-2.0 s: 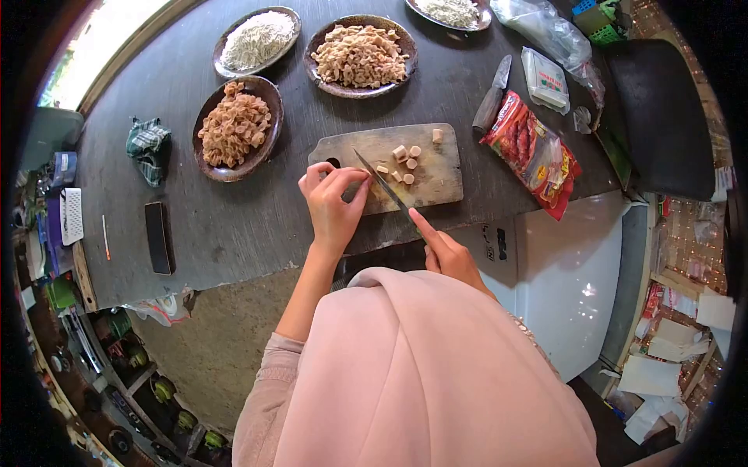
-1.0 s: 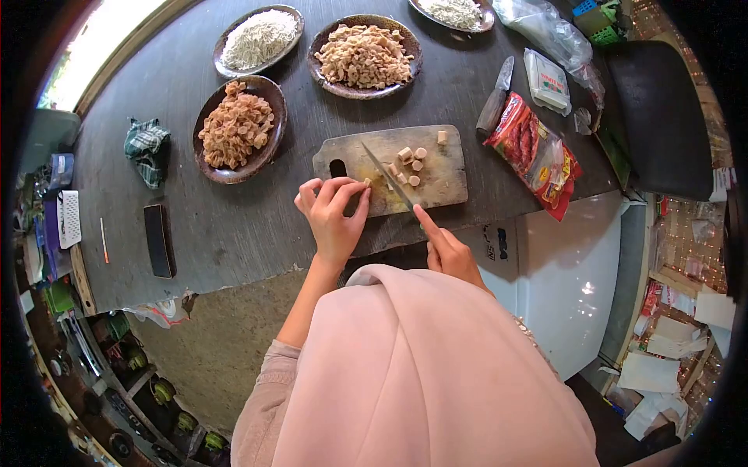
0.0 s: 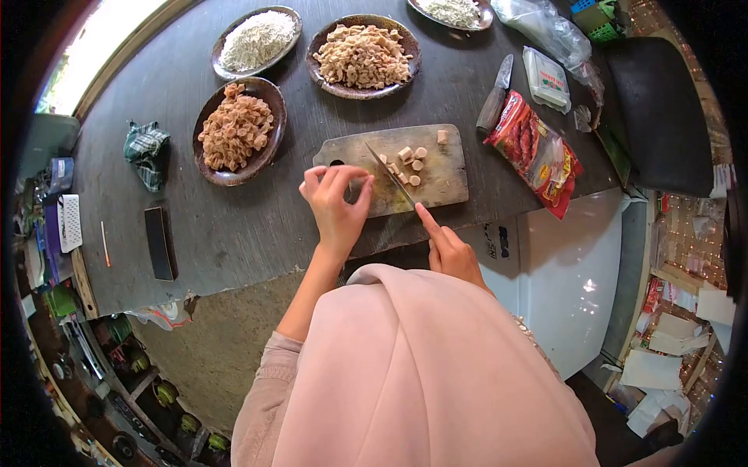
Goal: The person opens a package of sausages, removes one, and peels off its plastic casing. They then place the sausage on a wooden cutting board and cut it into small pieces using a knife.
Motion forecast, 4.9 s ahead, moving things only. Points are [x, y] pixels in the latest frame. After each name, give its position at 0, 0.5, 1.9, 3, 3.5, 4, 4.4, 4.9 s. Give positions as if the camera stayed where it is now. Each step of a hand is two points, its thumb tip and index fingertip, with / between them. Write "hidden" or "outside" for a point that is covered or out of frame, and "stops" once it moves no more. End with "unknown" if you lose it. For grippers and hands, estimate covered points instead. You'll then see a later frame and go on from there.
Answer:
green-handled kitchen knife: [402, 189] [423, 187] [391, 186] [399, 203] [405, 192] [412, 184] [430, 175] [401, 188]
small sausage piece: hidden [386, 162] [375, 180] [323, 163] [372, 175] [386, 169] hidden hidden
small sausage piece: hidden hidden hidden hidden hidden hidden [387, 168] [371, 169]
left hand: [369, 182]/[365, 178] [383, 167]/[378, 158] [367, 187]/[367, 183] [327, 172]/[321, 162] [368, 183]/[365, 173] [373, 181]/[377, 170] [371, 179]/[379, 167] [367, 179]/[368, 171]
right hand: [432, 246]/[421, 203] [442, 239]/[439, 194] [426, 245]/[410, 200] [436, 246]/[420, 205] [440, 239]/[426, 197] [444, 233]/[431, 191] [454, 223]/[448, 181] [435, 240]/[421, 196]

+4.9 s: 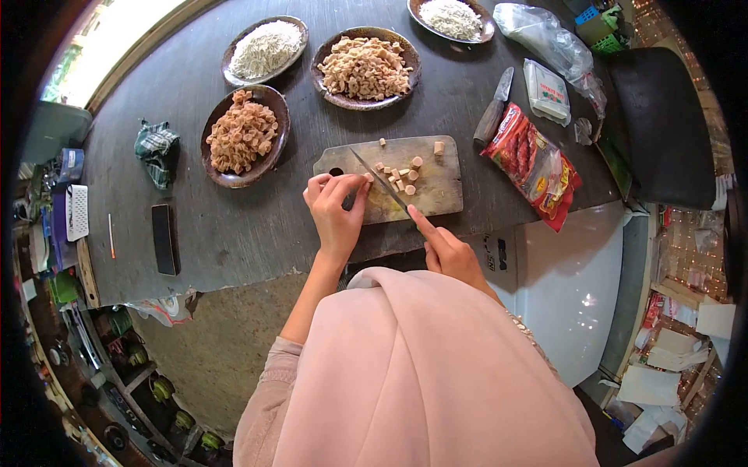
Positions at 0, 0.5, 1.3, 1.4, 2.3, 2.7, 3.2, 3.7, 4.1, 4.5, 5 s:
green-handled kitchen knife: [395, 196] [391, 196] [397, 199] [397, 200] [397, 201] [397, 200] [426, 197] [430, 191] [415, 196] [393, 203] [387, 204]
small sausage piece: hidden hidden hidden hidden hidden hidden hidden [387, 179] [367, 182] [359, 190] [362, 190]
left hand: [364, 187]/[364, 179] [365, 187]/[365, 181] [367, 189]/[365, 181] [367, 189]/[364, 181] [366, 189]/[364, 183] [365, 186]/[364, 182] [375, 178]/[376, 168] [378, 188]/[381, 181] [365, 192]/[363, 188] [354, 197]/[353, 191] [359, 197]/[358, 193]
right hand: [427, 248]/[414, 205] [427, 250]/[407, 207] [428, 250]/[415, 210] [429, 251]/[416, 210] [432, 253]/[411, 211] [431, 250]/[414, 210] [447, 248]/[440, 205] [451, 244]/[445, 201] [441, 241]/[432, 199] [428, 249]/[411, 209] [425, 254]/[407, 215]

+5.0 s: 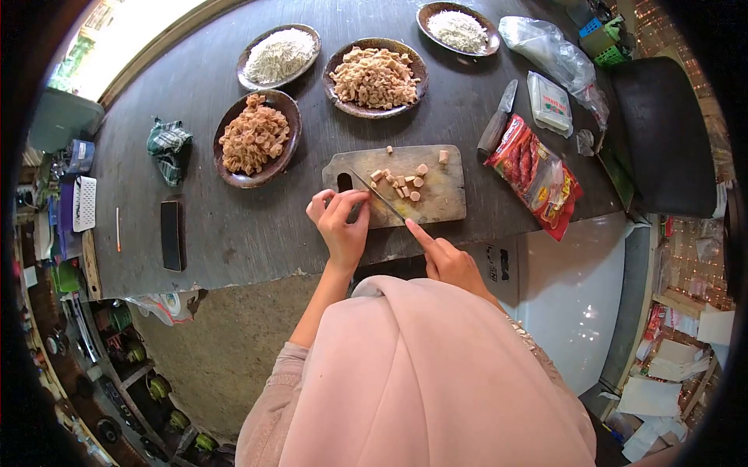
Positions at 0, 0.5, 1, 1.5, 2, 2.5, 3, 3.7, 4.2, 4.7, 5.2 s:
green-handled kitchen knife: [393, 209] [399, 209] [451, 197] [450, 198] [450, 196] [454, 193] [452, 190] [446, 196] [447, 194] [447, 197] [478, 200]
left hand: [365, 201]/[365, 197] [373, 203]/[372, 198] [420, 173]/[415, 165] [422, 176]/[417, 171] [422, 173]/[415, 173] [424, 174]/[422, 169] [418, 170]/[416, 165] [417, 171]/[414, 167] [417, 172]/[416, 168] [419, 169]/[416, 167] [437, 171]/[434, 161]
right hand: [428, 259]/[411, 219] [432, 260]/[415, 218] [470, 245]/[468, 204] [470, 247]/[466, 207] [472, 240]/[466, 203] [476, 241]/[471, 204] [474, 240]/[469, 201] [469, 248]/[459, 206] [469, 248]/[462, 204] [471, 252]/[462, 208] [494, 253]/[495, 212]

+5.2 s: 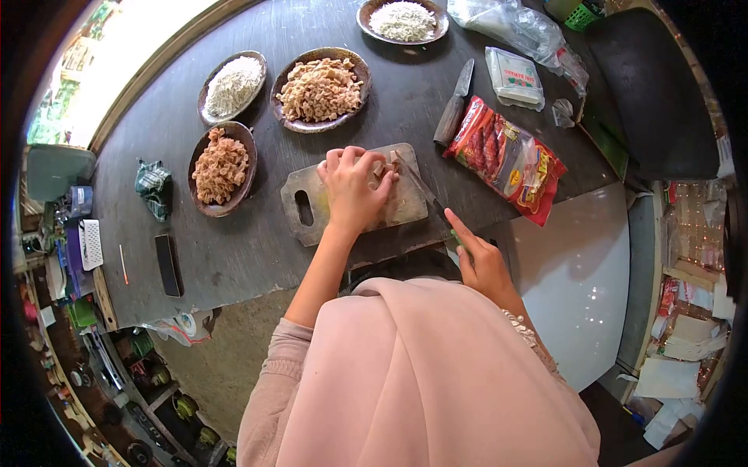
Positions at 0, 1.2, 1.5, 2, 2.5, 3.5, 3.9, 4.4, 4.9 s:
green-handled kitchen knife: [432, 197] [377, 221] [359, 229] [352, 233] [347, 230] [417, 215] [432, 209] [408, 216] [403, 216]
left hand: [387, 173]/[382, 164] [326, 225]/[324, 220] [323, 226]/[313, 218] [321, 225]/[312, 219] [322, 225]/[314, 220] [368, 192]/[363, 182] [379, 197]/[371, 184] [372, 211]/[361, 200] [366, 212]/[360, 209]
right hand: [459, 250]/[451, 207] [416, 262]/[393, 225] [404, 272]/[378, 237] [399, 278]/[368, 241] [399, 273]/[360, 236] [439, 256]/[430, 217] [454, 251]/[445, 214] [445, 257]/[426, 219] [447, 252]/[423, 222]

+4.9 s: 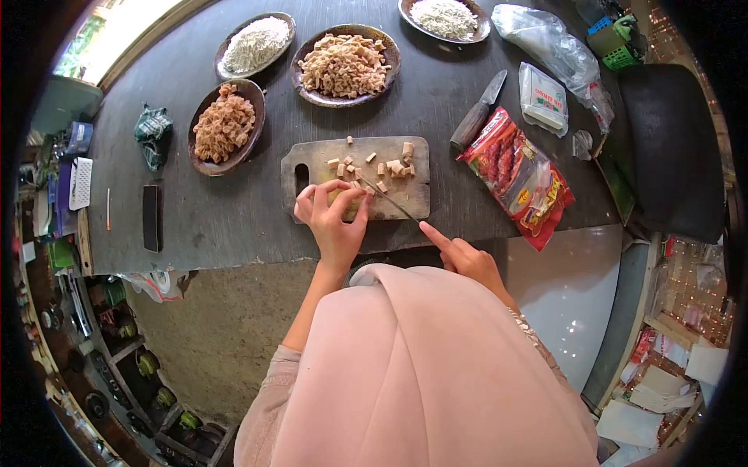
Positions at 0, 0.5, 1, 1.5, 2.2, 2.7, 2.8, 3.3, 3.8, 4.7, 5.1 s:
green-handled kitchen knife: [404, 211] [400, 215] [411, 212] [407, 213] [403, 212] [404, 223] [405, 225] [430, 234] [413, 223] [455, 208] [459, 205]
left hand: [367, 200]/[361, 195] [366, 199]/[362, 197] [369, 198]/[366, 191] [364, 193]/[361, 186] [365, 194]/[361, 190] [359, 192]/[355, 176] [371, 199]/[371, 185] [361, 190]/[355, 184] [368, 202]/[364, 195] [405, 175]/[398, 161] [404, 171]/[401, 161]
right hand: [442, 257]/[425, 222] [431, 264]/[420, 223] [446, 260]/[431, 224] [442, 260]/[428, 224] [435, 265]/[421, 223] [441, 270]/[424, 232] [444, 271]/[424, 234] [467, 275]/[448, 240] [449, 268]/[433, 234] [477, 258]/[473, 214] [480, 255]/[476, 211]

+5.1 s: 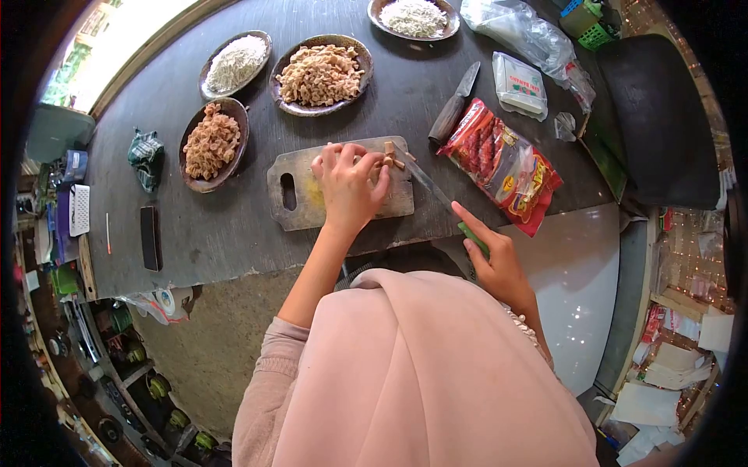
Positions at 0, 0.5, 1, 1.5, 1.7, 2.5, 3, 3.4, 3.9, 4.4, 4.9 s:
green-handled kitchen knife: [439, 196] [428, 194] [408, 203] [402, 211] [368, 224] [343, 225] [333, 220] [337, 217] [333, 221] [337, 221] [339, 226]
small sausage piece: hidden hidden [357, 177] [311, 186] [299, 199] [311, 199] [311, 199] [313, 198] [309, 197] [304, 194] hidden
left hand: [384, 170]/[380, 161] [352, 180]/[348, 171] [353, 185]/[346, 175] [311, 196]/[303, 190] [299, 209]/[292, 203] [309, 205]/[301, 199] [307, 204]/[303, 200] [312, 205]/[307, 199] [307, 205]/[304, 199] [299, 200]/[298, 194] [307, 199]/[306, 193]
right hand: [467, 244]/[457, 201] [460, 238]/[445, 197] [442, 244]/[424, 203] [437, 250]/[421, 210] [411, 262]/[387, 226] [376, 270]/[354, 232] [368, 271]/[344, 235] [368, 267]/[346, 232] [366, 271]/[342, 235] [369, 270]/[346, 235] [380, 275]/[350, 239]

